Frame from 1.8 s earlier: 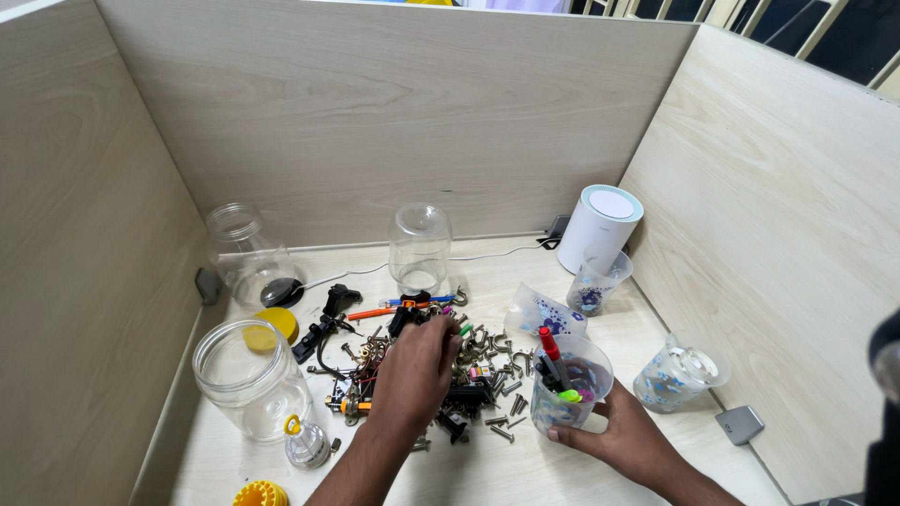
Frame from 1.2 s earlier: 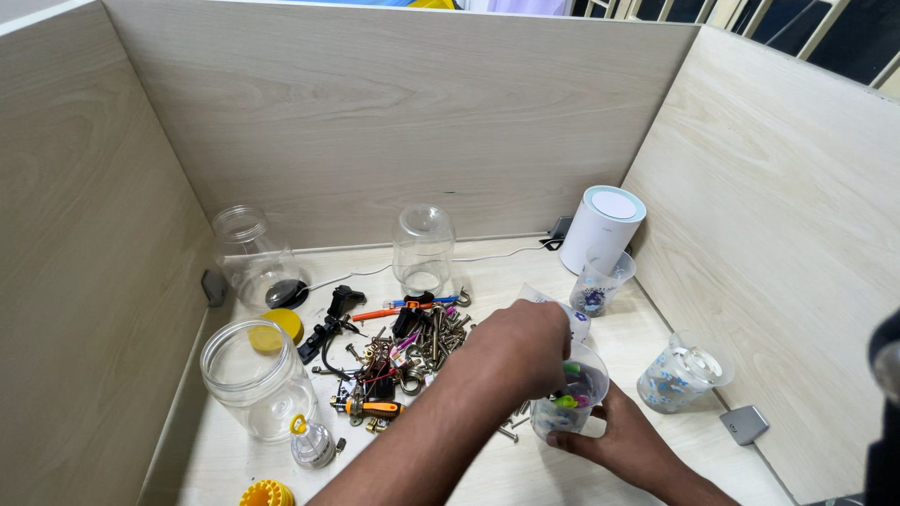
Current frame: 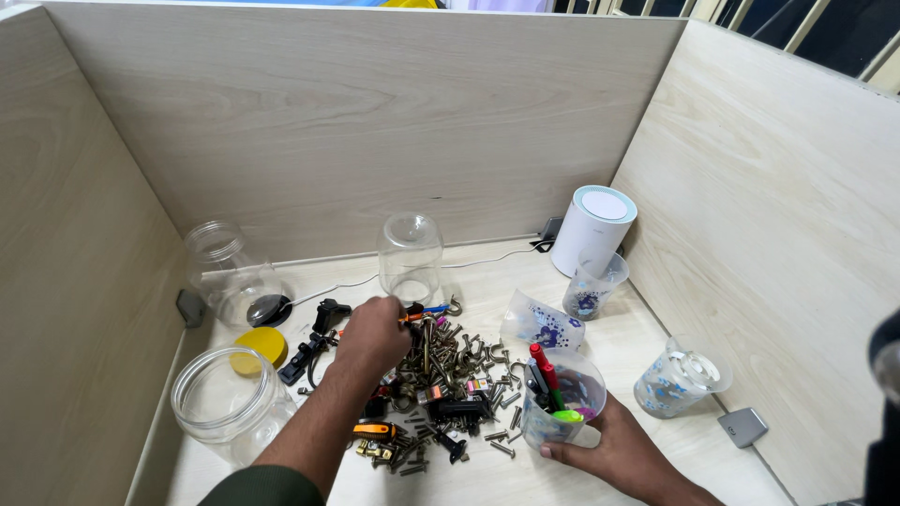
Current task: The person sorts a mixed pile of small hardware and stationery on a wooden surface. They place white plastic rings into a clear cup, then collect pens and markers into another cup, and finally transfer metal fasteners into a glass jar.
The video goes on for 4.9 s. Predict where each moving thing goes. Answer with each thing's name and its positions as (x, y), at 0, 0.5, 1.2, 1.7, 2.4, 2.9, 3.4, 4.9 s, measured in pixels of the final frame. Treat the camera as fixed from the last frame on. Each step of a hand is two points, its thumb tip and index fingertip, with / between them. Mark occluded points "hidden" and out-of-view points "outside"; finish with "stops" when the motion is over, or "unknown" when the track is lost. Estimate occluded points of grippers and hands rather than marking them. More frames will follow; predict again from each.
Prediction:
patterned plastic pen cup: (561, 403) (556, 389) (552, 374) (525, 353) (524, 369) (540, 378) (543, 375) (553, 362)
green pen: (558, 401) (553, 387) (548, 366) (520, 348) (528, 362) (534, 372) (537, 370) (548, 353)
orange pen: (409, 318) (389, 320) (408, 299) (439, 264) (522, 343) (539, 348) (541, 347) (569, 347)
blue pen: (429, 311) (429, 311) (429, 311) (429, 311) (429, 311) (421, 309) (415, 313) (558, 348)
left hand: (399, 332)/(399, 318) (391, 339)/(384, 324) (376, 333)/(389, 324) (441, 254)/(427, 229) (438, 278)/(436, 286) (414, 319)/(391, 324) (411, 329)/(386, 342) (526, 291)/(550, 266)
right hand: (539, 447)/(558, 374) (538, 434)/(551, 366) (532, 412)/(551, 349) (508, 399)/(518, 331) (506, 413)/(515, 346) (523, 418)/(533, 354) (525, 415)/(536, 356) (531, 411)/(545, 351)

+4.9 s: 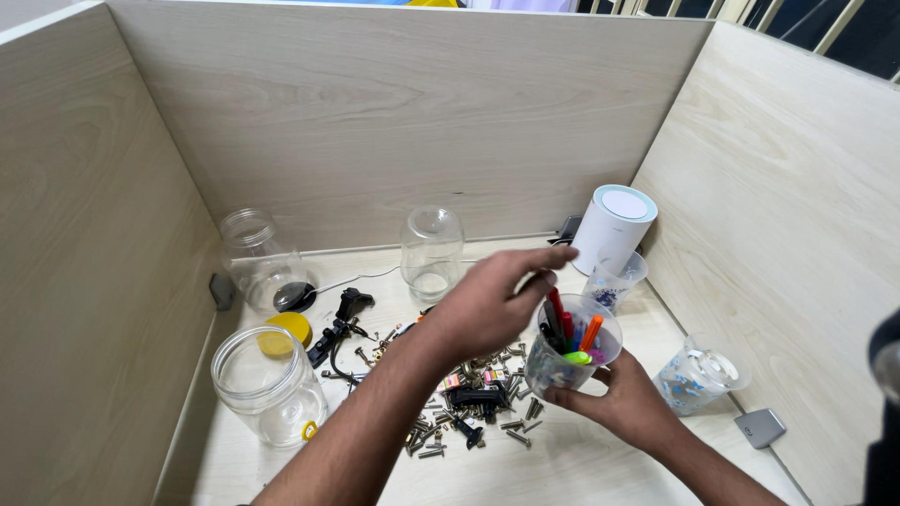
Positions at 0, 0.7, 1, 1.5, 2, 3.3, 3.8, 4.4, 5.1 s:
patterned plastic pen cup: (571, 351) (612, 376) (618, 376) (623, 340) (605, 318) (644, 350) (585, 372) (578, 389) (635, 389)
green pen: (567, 343) (627, 353) (629, 366) (629, 370) (614, 367) (641, 375) (591, 352) hidden hidden
orange pen: (589, 335) (665, 347) (665, 358) (664, 358) (645, 352) (677, 364) (621, 340) (594, 341) (589, 329)
blue pen: (577, 339) (645, 348) (647, 358) (646, 361) (630, 357) (657, 367) (605, 346) (583, 341) hidden
purple pen: (461, 313) (461, 313) (461, 313) (461, 313) (461, 313) (438, 323) (421, 273) (567, 334) (626, 349)
left hand: (550, 277)/(575, 254) (388, 377)/(392, 363) (432, 354)/(434, 335) (447, 352)/(419, 346) (403, 339)/(406, 334) (425, 337)/(413, 335) (413, 275)/(406, 269) (576, 348)/(567, 334) (600, 371)/(589, 364)
right hand: (548, 397)/(563, 341) (587, 404)/(610, 379) (590, 415)/(624, 367) (596, 420)/(631, 387) (581, 415)/(607, 384) (602, 422)/(641, 384) (559, 409)/(590, 348) (544, 411)/(567, 345) (565, 434)/(582, 358)

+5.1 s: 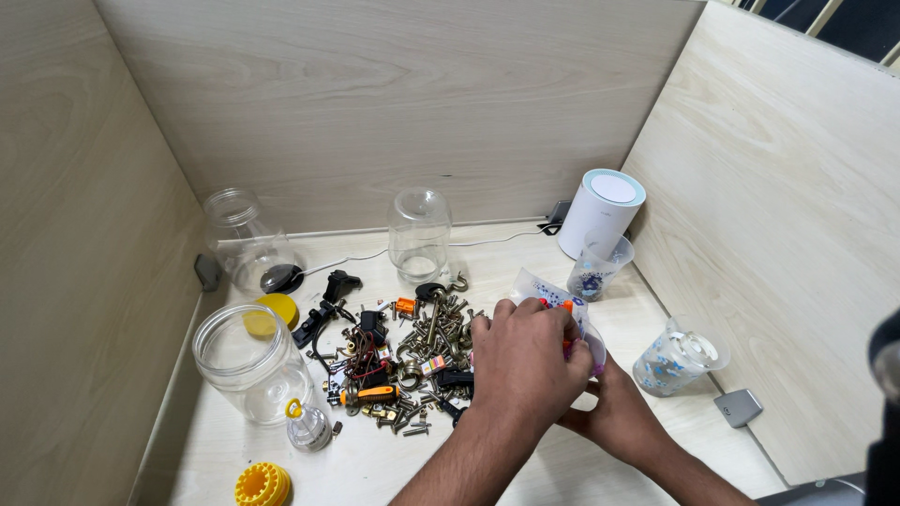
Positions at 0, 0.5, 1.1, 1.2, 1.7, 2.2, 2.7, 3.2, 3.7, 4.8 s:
patterned plastic pen cup: (588, 357) (583, 360) (580, 363) (579, 357) (580, 331) (607, 328) stops
orange pen: (567, 309) (619, 310) (616, 329) (617, 327) (624, 302) (633, 300) stops
blue pen: hidden hidden (622, 338) (620, 338) (624, 312) (633, 313) stops
purple pen: (603, 330) (635, 339) (626, 356) (628, 353) (627, 325) (636, 323) stops
wide-mouth clear jar: (253, 364) (253, 364) (253, 364) (253, 364) (253, 364) (253, 364) (219, 302) (512, 310) (600, 371) (565, 382)
black plastic clamp piece: (454, 379) (454, 379) (454, 379) (454, 379) (454, 379) (454, 379) (454, 379) (454, 379) (472, 379) (332, 312)
left hand: (576, 350)/(566, 344) (435, 298)/(436, 299) (386, 394)/(387, 397) (389, 416)/(388, 418) (379, 426)/(378, 422) (265, 337)/(127, 322) (257, 287)/(139, 250) (520, 302)/(445, 227) (458, 384)/(465, 365) (337, 334)/(325, 323)
right hand: (544, 413)/(561, 339) (572, 373)/(606, 346) (573, 377)/(608, 349) (576, 370)/(603, 356) (577, 343)/(616, 329) (573, 362)/(630, 351) (573, 372)/(624, 364) (522, 393)/(544, 270) (592, 415)/(642, 346) (558, 422)/(594, 346)

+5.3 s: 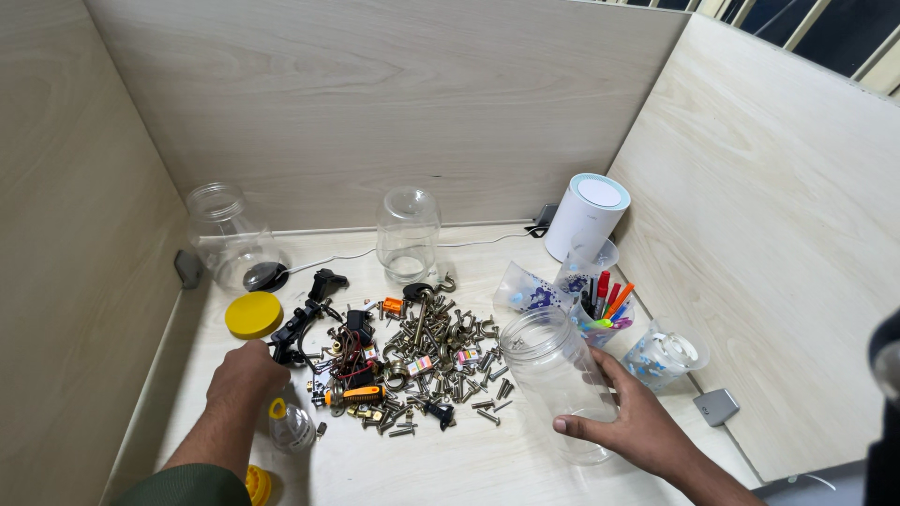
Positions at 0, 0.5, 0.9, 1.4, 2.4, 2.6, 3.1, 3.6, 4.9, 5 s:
wide-mouth clear jar: (557, 382) (553, 385) (540, 391) (543, 391) (544, 388) (536, 390) (528, 395) (525, 396) stops
black plastic clamp piece: (303, 333) (289, 356) (277, 375) stops
left hand: (281, 379)/(264, 362) (308, 322)/(297, 310) (400, 431)/(401, 431) (425, 396)/(419, 397) (379, 407)/(380, 398) (376, 422)/(378, 415) (380, 427)/(375, 420) (475, 386)/(477, 379) (398, 416)/(400, 408) (427, 404)/(425, 395)
right hand: (550, 421)/(592, 352) (546, 425)/(582, 351) (537, 435)/(575, 357) (538, 443)/(578, 353) (536, 441)/(577, 350) (537, 445)/(565, 351) (535, 453)/(555, 357) (532, 452)/(543, 357) stops

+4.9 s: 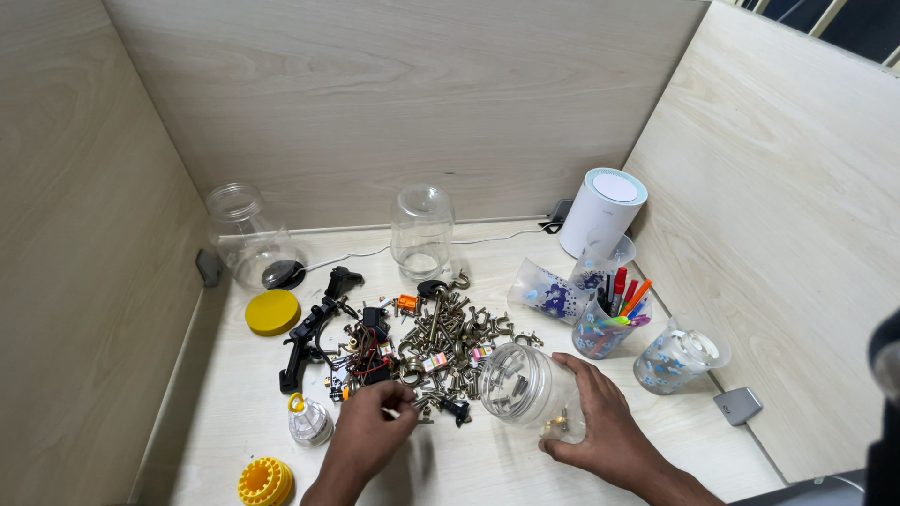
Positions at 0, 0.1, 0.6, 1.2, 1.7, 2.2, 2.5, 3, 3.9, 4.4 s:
left hand: (412, 409)/(414, 402) (440, 397)/(439, 388) (479, 395)/(482, 383) (418, 426)/(416, 415) (412, 415)/(405, 414) (505, 390)/(498, 397) (504, 377)/(491, 374) (438, 431)/(443, 416) (441, 404)/(437, 403) (472, 371)/(473, 367)

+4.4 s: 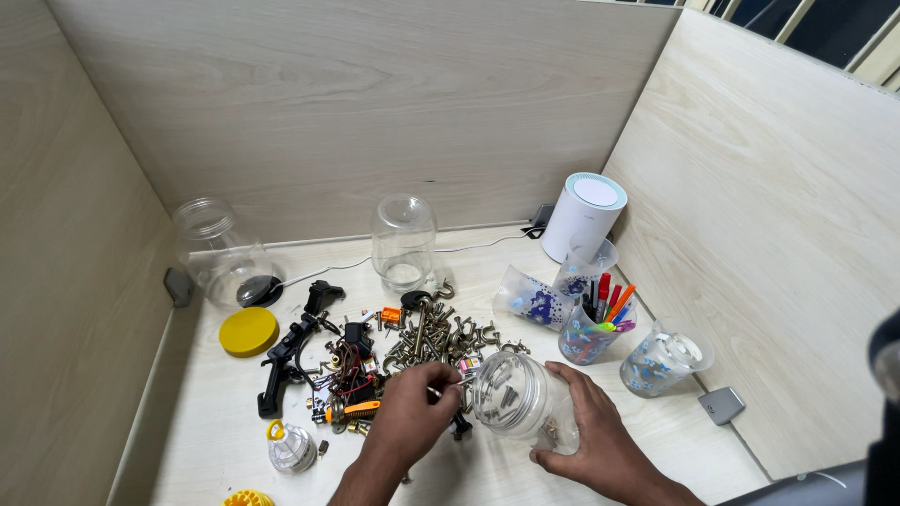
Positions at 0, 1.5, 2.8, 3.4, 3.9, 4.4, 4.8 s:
left hand: (458, 388)/(459, 383) (367, 429)/(372, 423) (406, 386)/(401, 388) (526, 393)/(524, 380) (484, 379)/(480, 373) (407, 417)/(410, 408) (411, 415)/(410, 411)

